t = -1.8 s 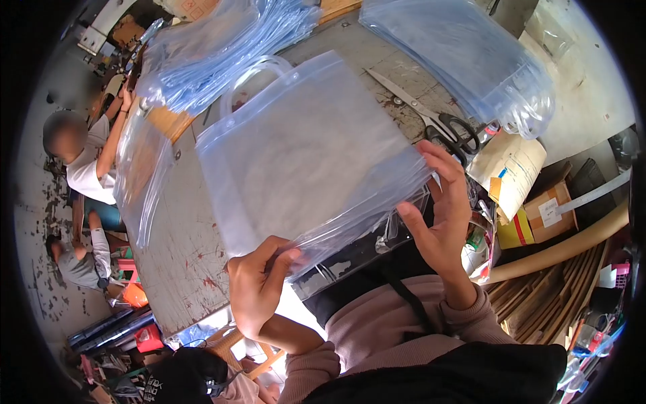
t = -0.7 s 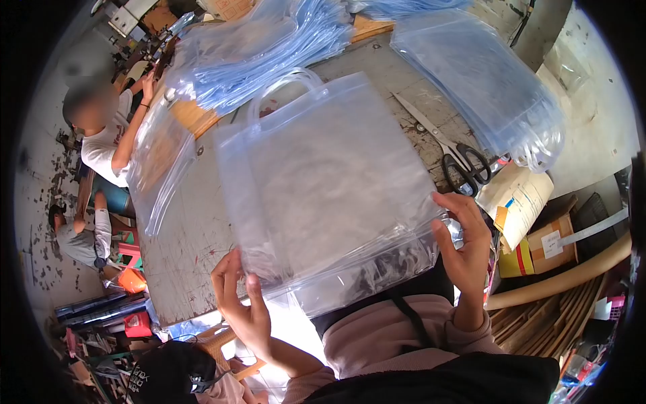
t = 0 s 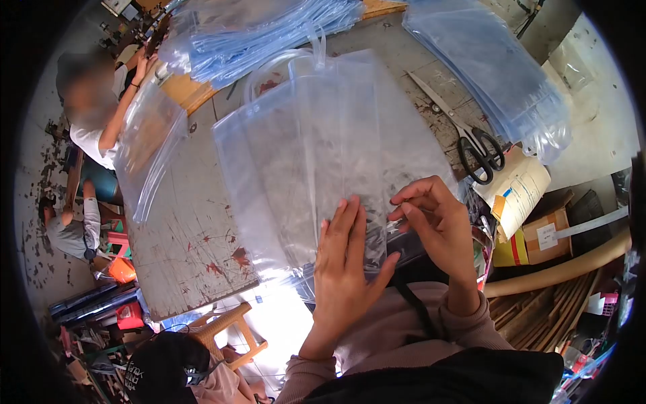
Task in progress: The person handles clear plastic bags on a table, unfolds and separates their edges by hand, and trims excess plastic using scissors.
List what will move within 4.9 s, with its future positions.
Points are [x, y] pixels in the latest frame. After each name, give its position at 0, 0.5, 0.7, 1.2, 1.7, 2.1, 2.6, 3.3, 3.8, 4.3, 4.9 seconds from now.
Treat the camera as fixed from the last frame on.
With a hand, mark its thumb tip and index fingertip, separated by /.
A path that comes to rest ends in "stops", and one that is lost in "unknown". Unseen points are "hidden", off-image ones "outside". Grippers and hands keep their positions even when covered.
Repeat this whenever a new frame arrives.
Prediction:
clear plastic tote bag: [340, 157] [342, 158] [341, 157] [341, 151] [341, 149] [341, 147] [341, 144] [195, 244] [280, 247] [271, 250] [308, 215]
left hand: [386, 255]/[367, 211] [373, 253]/[371, 257] [375, 255]/[371, 259] [385, 245]/[372, 241] [365, 249]/[349, 258] [338, 263]/[337, 269] [336, 263]/[337, 266] [194, 308]/[197, 287] [433, 254]/[431, 211] [480, 313]/[490, 283] [383, 345]/[399, 324]
right hand: [406, 206]/[403, 197] [401, 209]/[401, 198] [377, 231]/[380, 215] [384, 220]/[375, 215] [406, 210]/[395, 197] [381, 224]/[378, 217] [386, 214]/[376, 216] [410, 256]/[401, 251] [416, 233]/[409, 214] [350, 300]/[343, 290] [391, 199]/[388, 201]

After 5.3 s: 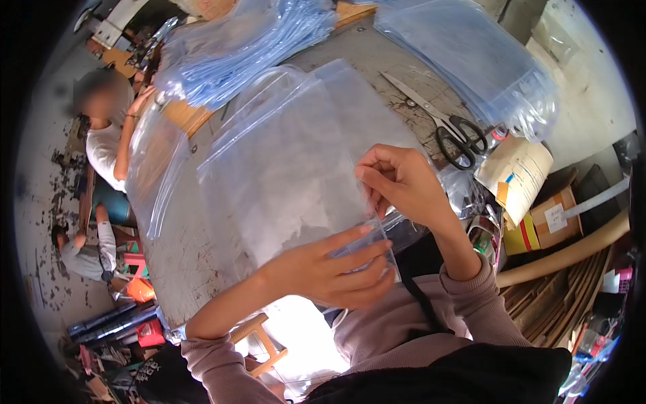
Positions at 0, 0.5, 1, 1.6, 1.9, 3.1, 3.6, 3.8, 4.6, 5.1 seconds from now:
clear plastic tote bag: [293, 192] [298, 185] [301, 183] [296, 188] [291, 189] [284, 191] [285, 181] stops
black-handled scissors: [439, 118] [439, 118] [439, 118] [439, 118] [439, 118] [469, 144] [413, 255] [405, 263] [398, 252] [394, 254]
left hand: [376, 296]/[388, 273] [365, 275]/[369, 243] [364, 270]/[372, 242] [369, 270]/[373, 255] [361, 269]/[385, 263] [357, 270]/[375, 260] [351, 244]/[363, 224] [349, 245]/[362, 225] [350, 248]/[365, 231] [348, 246]/[366, 231]
right hand: [361, 172]/[361, 180] [387, 267]/[381, 239] [396, 267]/[405, 260] [396, 261]/[399, 251] [397, 261]/[398, 251] [478, 171]/[478, 134] [415, 306]/[406, 277] [401, 312]/[397, 283] [397, 307]/[393, 272] [389, 307]/[390, 273]

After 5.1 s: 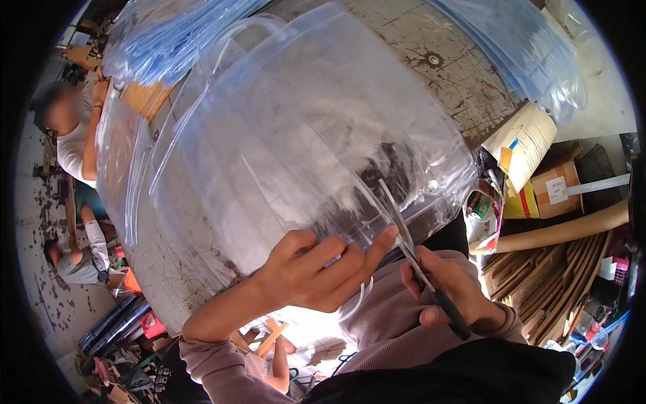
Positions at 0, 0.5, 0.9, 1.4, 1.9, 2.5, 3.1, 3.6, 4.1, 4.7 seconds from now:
clear plastic tote bag: [268, 172] [270, 173] [271, 173] [269, 173] [269, 174] [270, 174] [271, 175] [268, 178] [276, 195] [275, 193]
black-handled scissors: [416, 263] [419, 262] [418, 258] [414, 257] [413, 255] [413, 252] [430, 245] [429, 243] [414, 256] [409, 256]
left hand: [357, 250]/[381, 234] [355, 251]/[381, 234] [355, 252]/[381, 234] [357, 254]/[382, 235] [356, 253]/[382, 235] [358, 253]/[380, 234] [360, 264]/[385, 244] [355, 263]/[390, 247] [394, 351]/[421, 316] [343, 235]/[371, 201]
right hand: [412, 329]/[408, 279] [418, 329]/[411, 281] [421, 328]/[411, 276] [418, 329]/[409, 275] [422, 334]/[409, 273] [428, 329]/[410, 275] [450, 321]/[419, 265] [426, 302]/[415, 254] [422, 297]/[403, 261] [429, 322]/[396, 271]

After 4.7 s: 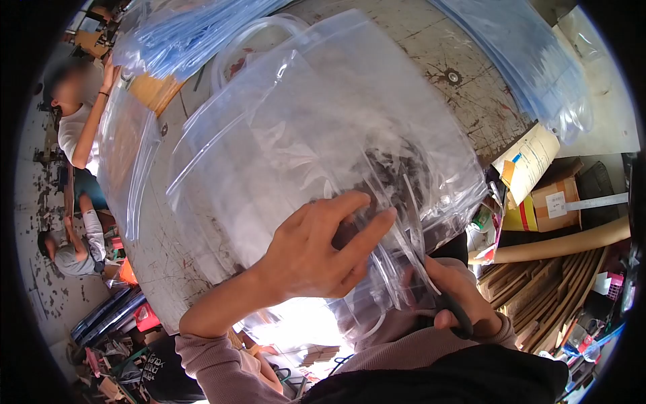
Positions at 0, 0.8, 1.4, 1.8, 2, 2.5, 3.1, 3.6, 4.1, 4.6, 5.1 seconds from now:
left hand: [356, 244]/[389, 213] [361, 277]/[400, 245] [365, 281]/[398, 232] [362, 279]/[402, 234] [361, 279]/[401, 233] [359, 277]/[399, 232] [358, 279]/[398, 231] [357, 278]/[397, 230] [358, 280]/[400, 230] stops
right hand: [438, 329]/[405, 281] [421, 330]/[421, 278] [416, 325]/[407, 265] [414, 329]/[410, 266] [416, 326]/[412, 269] [411, 318]/[406, 261] [410, 323]/[407, 268] [413, 319]/[405, 265] [419, 312]/[404, 268] [422, 306]/[405, 267] [425, 307]/[405, 271]

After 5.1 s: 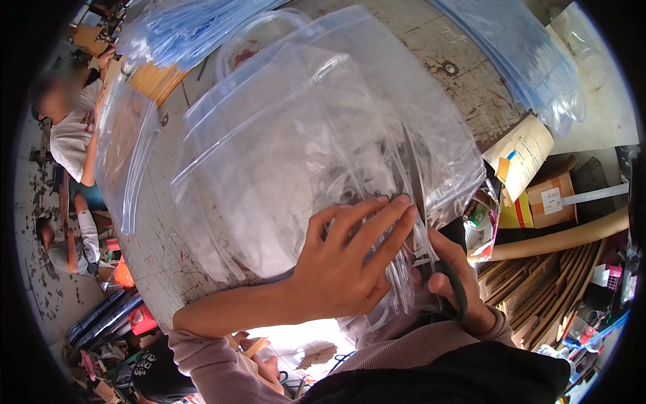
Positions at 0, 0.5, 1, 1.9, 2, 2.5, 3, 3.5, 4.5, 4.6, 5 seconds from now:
clear plastic tote bag: [299, 195] [299, 195] [304, 197] [303, 198] [303, 197] [303, 196] [302, 197] [310, 202] [302, 190] [298, 187] [297, 178]
black-handled scissors: [426, 238] [425, 234] [428, 243] [427, 245] [427, 244] [425, 240] [425, 239] [427, 234] [420, 229] stops
left hand: [365, 266]/[408, 215] [365, 268]/[411, 217] [365, 259]/[405, 204] [364, 256]/[407, 204] [364, 256]/[408, 206] [365, 257]/[407, 205] [367, 259]/[407, 207] [379, 268]/[411, 209] [373, 212]/[388, 174] [371, 211]/[387, 175] [375, 215]/[393, 192]
right hand: [436, 283]/[411, 254] [436, 282]/[409, 251] [425, 291]/[409, 256] [425, 295]/[411, 251] [424, 293]/[410, 250] [430, 289]/[408, 251] [430, 287]/[405, 252] [435, 279]/[419, 255] [410, 289]/[405, 237] [410, 290]/[403, 237] [406, 295]/[402, 241]

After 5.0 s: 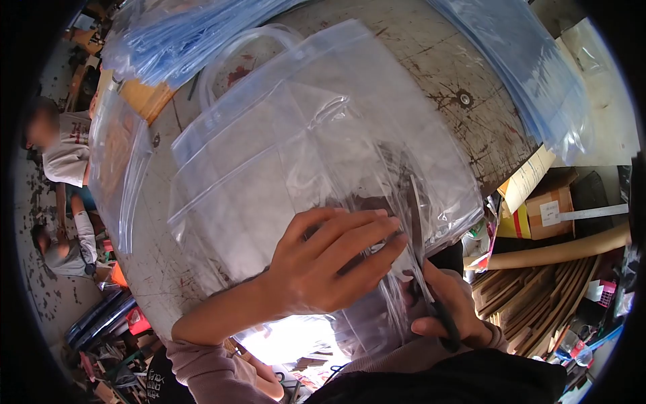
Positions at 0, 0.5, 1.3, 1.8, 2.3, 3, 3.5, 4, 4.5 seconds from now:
black-handled scissors: [420, 273] [420, 270] [419, 264] [421, 262] [425, 260] [418, 266] stops
left hand: [377, 261]/[397, 244] [375, 263]/[396, 247] [376, 262]/[400, 240] [372, 259]/[398, 229] [368, 254]/[392, 225] [367, 259]/[397, 227] [368, 259]/[395, 227] [371, 265]/[398, 230] [374, 270]/[397, 238]
right hand: [403, 334]/[401, 280] [405, 335]/[405, 277] [425, 324]/[406, 273] [418, 325]/[406, 271] [444, 316]/[408, 275] [412, 327]/[405, 275] [413, 327]/[402, 274] [409, 324]/[405, 275] [407, 320]/[405, 277]

